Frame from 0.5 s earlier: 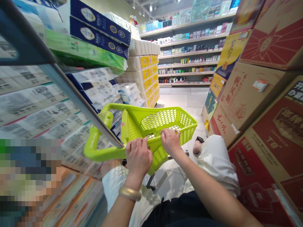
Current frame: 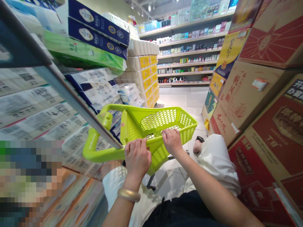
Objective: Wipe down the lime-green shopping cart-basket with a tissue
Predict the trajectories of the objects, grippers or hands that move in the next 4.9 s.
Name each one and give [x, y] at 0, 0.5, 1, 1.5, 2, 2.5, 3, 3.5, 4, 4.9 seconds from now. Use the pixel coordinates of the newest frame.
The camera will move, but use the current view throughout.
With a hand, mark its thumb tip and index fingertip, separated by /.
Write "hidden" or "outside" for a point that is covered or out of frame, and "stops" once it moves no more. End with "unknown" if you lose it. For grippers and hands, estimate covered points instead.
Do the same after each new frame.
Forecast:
right hand: [163, 133]/[161, 135] [157, 135]/[155, 138] [153, 137]/[151, 139] [156, 135]/[154, 137] [167, 132]/[165, 134] [163, 134]/[161, 136] [150, 139]/[148, 140] [147, 137]/[145, 137] [159, 134]/[158, 136] [149, 137]/[148, 138]

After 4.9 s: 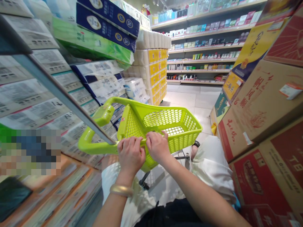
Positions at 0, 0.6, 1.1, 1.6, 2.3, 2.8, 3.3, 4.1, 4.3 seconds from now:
right hand: [149, 137]/[147, 138] [150, 136]/[148, 138] [148, 137]/[148, 138] [157, 136]/[155, 136] [155, 136]/[154, 137] unknown

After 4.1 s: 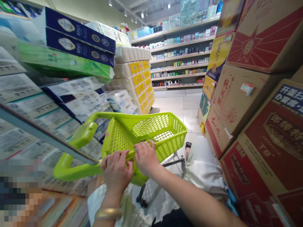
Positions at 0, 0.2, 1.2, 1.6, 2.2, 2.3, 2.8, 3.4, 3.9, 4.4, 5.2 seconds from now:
white tissue: hidden hidden hidden [153, 141] [159, 140] [159, 140] [153, 146] [159, 150] [156, 150] stops
left hand: [126, 160]/[128, 152] [125, 161]/[128, 152] [127, 161]/[129, 153] [127, 161]/[129, 152] [127, 162]/[130, 153] [127, 161]/[130, 152] [122, 157]/[124, 148] [143, 161]/[144, 150] [146, 161]/[143, 151] [147, 161]/[143, 152] [144, 162]/[142, 153]
right hand: [138, 150]/[136, 148] [138, 150]/[136, 150] [139, 149]/[136, 149] [152, 143]/[150, 144] [159, 141]/[157, 143] [160, 141]/[158, 142] [154, 146]/[152, 148] [160, 150]/[158, 151] [156, 151]/[155, 153] [149, 151]/[149, 154] [157, 152]/[157, 154]

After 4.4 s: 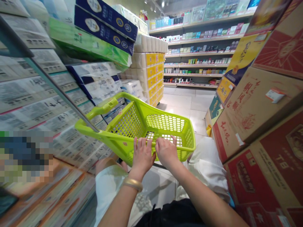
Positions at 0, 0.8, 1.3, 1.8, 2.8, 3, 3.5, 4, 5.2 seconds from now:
white tissue: [165, 143] [165, 144] [165, 144] [165, 144] [161, 145] [165, 147] [159, 148] hidden hidden
right hand: [158, 142]/[157, 145] [166, 144]/[165, 146] [155, 143]/[155, 145] [166, 146]/[164, 144] [161, 146]/[159, 143] [165, 150]/[163, 144] [163, 153]/[158, 143] [152, 150]/[149, 144] [155, 151]/[152, 146]

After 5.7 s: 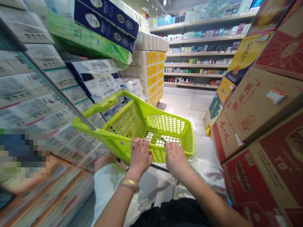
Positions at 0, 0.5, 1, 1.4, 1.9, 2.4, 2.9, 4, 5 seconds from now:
white tissue: hidden hidden [156, 149] [161, 149] [167, 151] [163, 147] hidden hidden hidden
left hand: [149, 151]/[149, 143] [150, 152]/[149, 144] [149, 152]/[149, 144] [149, 152]/[149, 145] [148, 152]/[148, 144] [153, 155]/[155, 144] stops
right hand: [169, 153]/[165, 147] [170, 153]/[164, 145] [159, 151]/[156, 145] [157, 151]/[154, 146] [171, 154]/[166, 147] [166, 152]/[163, 147] [163, 151]/[160, 145] [174, 153]/[170, 147] [170, 153]/[165, 147]

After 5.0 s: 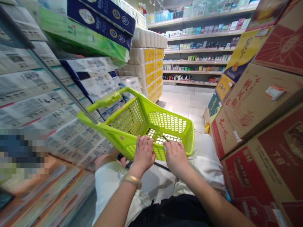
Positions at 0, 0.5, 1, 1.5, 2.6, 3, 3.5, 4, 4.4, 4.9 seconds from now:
white tissue: hidden hidden [170, 149] [177, 152] [168, 149] [173, 150] [179, 153] [173, 150] [176, 151] [179, 153]
right hand: [169, 151]/[164, 145] [165, 150]/[161, 145] [174, 152]/[168, 146] [181, 155]/[174, 149] [170, 151]/[164, 145] [177, 154]/[172, 148] [184, 157]/[176, 149] [179, 154]/[171, 148] [171, 152]/[166, 146] [184, 157]/[177, 150]

